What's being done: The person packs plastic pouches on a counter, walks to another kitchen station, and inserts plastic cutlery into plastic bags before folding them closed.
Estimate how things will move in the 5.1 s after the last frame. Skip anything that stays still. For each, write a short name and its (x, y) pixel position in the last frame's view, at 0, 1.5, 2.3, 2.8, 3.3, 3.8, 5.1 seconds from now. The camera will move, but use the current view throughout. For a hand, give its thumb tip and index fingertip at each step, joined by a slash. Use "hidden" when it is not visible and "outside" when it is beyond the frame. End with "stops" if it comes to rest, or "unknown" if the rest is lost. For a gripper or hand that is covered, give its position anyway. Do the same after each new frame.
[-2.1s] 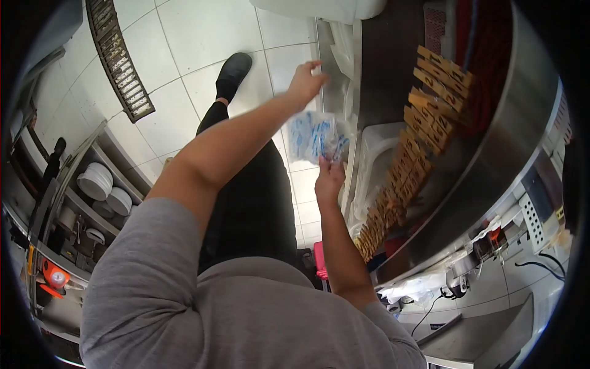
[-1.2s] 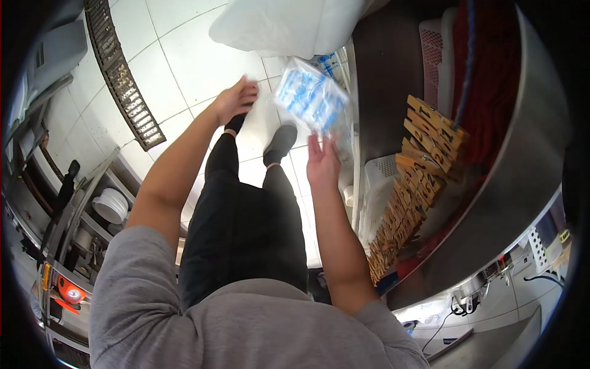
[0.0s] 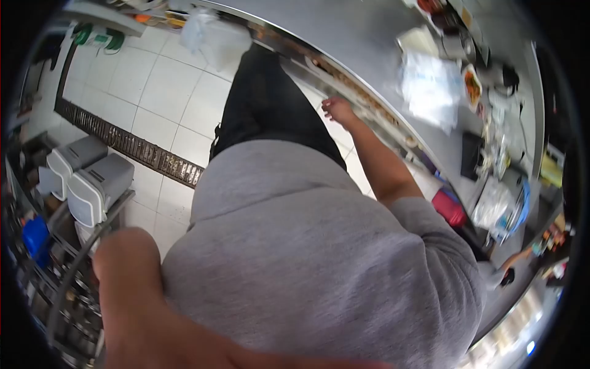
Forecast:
black tape dispenser: (471, 155) (471, 155) (468, 146) (467, 141) stops
clear plastic bag with napkin: hidden (486, 108) (496, 189) (468, 176) (464, 173) stops
cream plastic fork: hidden (482, 140) (482, 140) (482, 140) (486, 139) (477, 142) (492, 202)
cream plastic spoon: hidden hidden hidden hidden (495, 170) (499, 196) (495, 205)
right hand: (322, 105)/(322, 103) (505, 138)/(504, 137) (505, 205)/(504, 203) (489, 187)/(487, 185) (487, 163)/(485, 164) (490, 191)/(489, 193) (489, 206)/(489, 204)

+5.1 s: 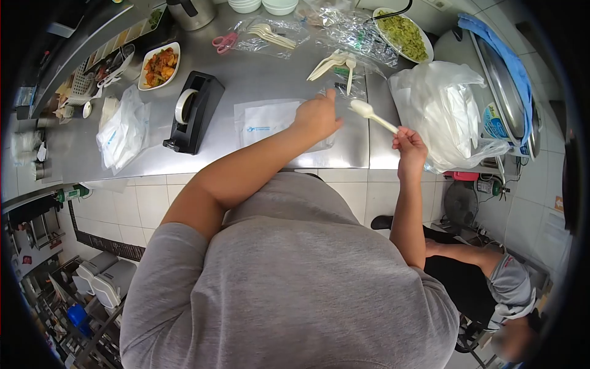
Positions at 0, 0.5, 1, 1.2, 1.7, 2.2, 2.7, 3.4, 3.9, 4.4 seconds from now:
cream plastic fork: (378, 119) (300, 123) (282, 121) (282, 121) (282, 119) (273, 120) (276, 116) (267, 119) (260, 121) hidden
cream plastic spoon: (375, 117) (298, 122) (281, 121) (281, 121) (282, 118) (273, 119) (276, 115) (267, 118) (260, 120) hidden
left hand: (334, 113)/(325, 98) (340, 120)/(340, 107) (280, 143)/(271, 114) (279, 141)/(266, 109) (274, 126)/(268, 100) (249, 157)/(245, 140) (263, 107)/(270, 101) (301, 95)/(301, 91) (240, 145)/(239, 138) (228, 126)/(227, 125)
right hand: (400, 128)/(398, 125) (338, 124)/(334, 119) (326, 111)/(327, 100) (344, 112)/(347, 107) (302, 123)/(306, 108) (302, 147)/(307, 115) (302, 109)/(299, 98) (304, 118)/(302, 107) (296, 154)/(286, 136) (307, 121)/(306, 120)

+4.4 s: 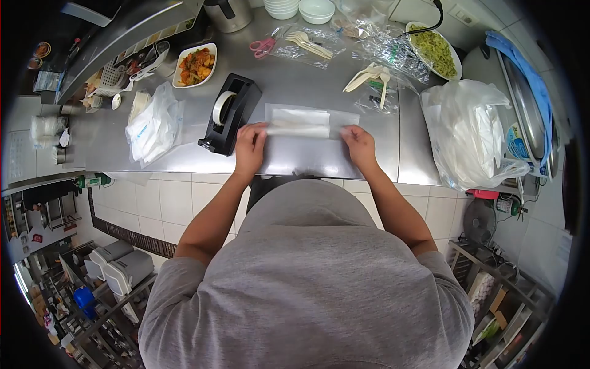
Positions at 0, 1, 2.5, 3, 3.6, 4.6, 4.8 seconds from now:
black tape dispenser: (230, 113) (231, 113) (229, 81) stops
clear plastic bag with napkin: (306, 125) (309, 127) (317, 129) (302, 128) (294, 132) (284, 134) (293, 133)
left hand: (266, 131)/(265, 130) (284, 144)/(289, 130) (283, 146)/(287, 136) (282, 145)/(288, 132) (277, 123)/(278, 111) (273, 118)/(263, 113) (273, 118)/(262, 113)
right hand: (342, 132)/(341, 130) (230, 127)/(258, 88) (214, 97)/(224, 102) (249, 116)/(249, 120) (307, 123)/(308, 116) (281, 121)/(290, 122) (304, 120)/(317, 119)

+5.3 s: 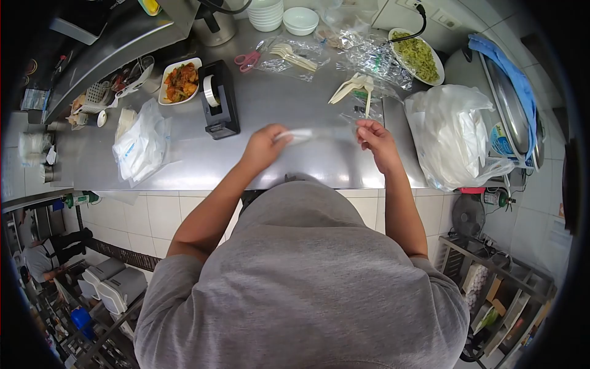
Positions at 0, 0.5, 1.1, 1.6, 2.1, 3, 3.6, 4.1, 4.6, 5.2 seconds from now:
clear plastic bag with napkin: (306, 136) (285, 120) (200, 120) (183, 209) (151, 148) (167, 164) (482, 126) hidden hidden hidden
clear plastic bag with napkin: hidden hidden hidden hidden hidden hidden hidden (144, 138) (244, 137) (291, 148)
left hand: (288, 141)/(288, 132) (280, 142)/(285, 133) (207, 151)/(212, 130) (169, 210)/(175, 192) (145, 161)/(158, 149) (153, 167)/(175, 156) (229, 143)/(256, 143) (143, 125)/(134, 125) (264, 165)/(255, 161) (316, 86)/(313, 80)
right hand: (357, 130)/(357, 126) (287, 116)/(283, 106) (208, 141)/(210, 139) (206, 114)/(209, 119) (234, 129)/(233, 135) (167, 162)/(178, 156) (486, 144)/(488, 134) (336, 112)/(331, 105) (285, 128)/(279, 133) (375, 93)/(377, 96)

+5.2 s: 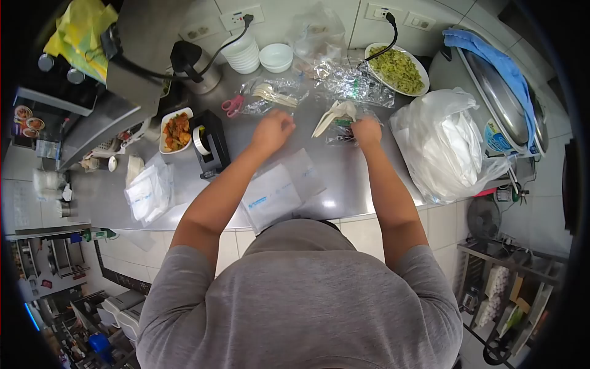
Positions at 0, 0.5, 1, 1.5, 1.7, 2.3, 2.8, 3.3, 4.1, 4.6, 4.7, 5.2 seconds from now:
clear plastic bag with napkin: (281, 189) (281, 189) (281, 189) (281, 189) (281, 189) (281, 189) (277, 190) (284, 179) (295, 170) (290, 175) (290, 172) (288, 165)
cream plastic spoon: (352, 114) (342, 135) (293, 79) (274, 93) (283, 84) (304, 122) (334, 156) (314, 175) (298, 179) (287, 181) (287, 181) hidden
cream plastic fork: hidden hidden hidden (273, 98) (280, 94) (306, 123) (336, 158) (314, 176) (298, 180) (287, 182) (287, 182) hidden
left hand: (292, 125)/(289, 119) (286, 95)/(293, 91) (277, 106)/(274, 93) (244, 90)/(250, 91) (246, 91)/(248, 89) (290, 113)/(287, 104) (295, 156)/(300, 156) (313, 170)/(314, 160) (297, 193)/(282, 160) (270, 209)/(269, 200) (269, 202)/(268, 197) (254, 172)/(255, 176)
right hand: (357, 119)/(360, 120) (357, 138)/(355, 131) (295, 83)/(295, 82) (284, 98)/(288, 95) (293, 87)/(297, 87) (345, 125)/(341, 122) (363, 156)/(361, 153) (328, 171)/(325, 165) (281, 191)/(283, 162) (314, 203)/(311, 184) (319, 201)/(315, 186) (332, 163)/(332, 165)

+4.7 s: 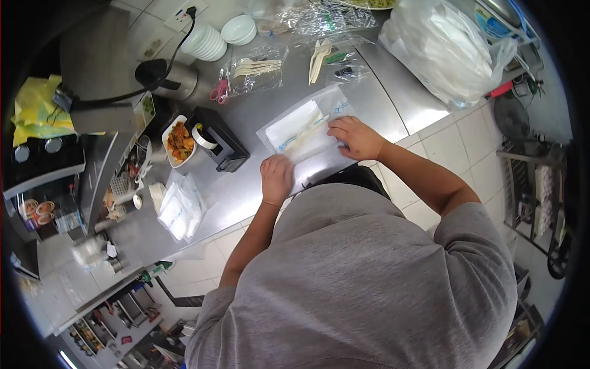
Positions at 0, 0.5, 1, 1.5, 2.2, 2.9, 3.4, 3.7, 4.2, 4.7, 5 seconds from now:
clear plastic bag with napkin: (303, 128) (299, 123) (304, 127) (309, 123) (310, 125) (308, 131) (310, 131) (310, 130) (305, 113) (247, 145) (215, 137)
left hand: (293, 166)/(290, 161) (266, 143)/(270, 147) (280, 145)/(274, 136) (304, 152)/(302, 133) (292, 154)/(284, 134) (294, 156)/(291, 139) (293, 155)/(290, 138) (295, 154)/(291, 138) (275, 146)/(280, 139) (226, 161)/(246, 148) (213, 188)/(207, 156)
right hand: (342, 144)/(332, 131) (340, 101)/(341, 103) (339, 102)/(341, 100) (307, 144)/(306, 117) (204, 156)/(214, 160) (247, 122)/(255, 128) (289, 128)/(298, 125) (294, 122)/(304, 118) (347, 125)/(341, 104) (237, 187)/(230, 185) (217, 175)/(216, 172)

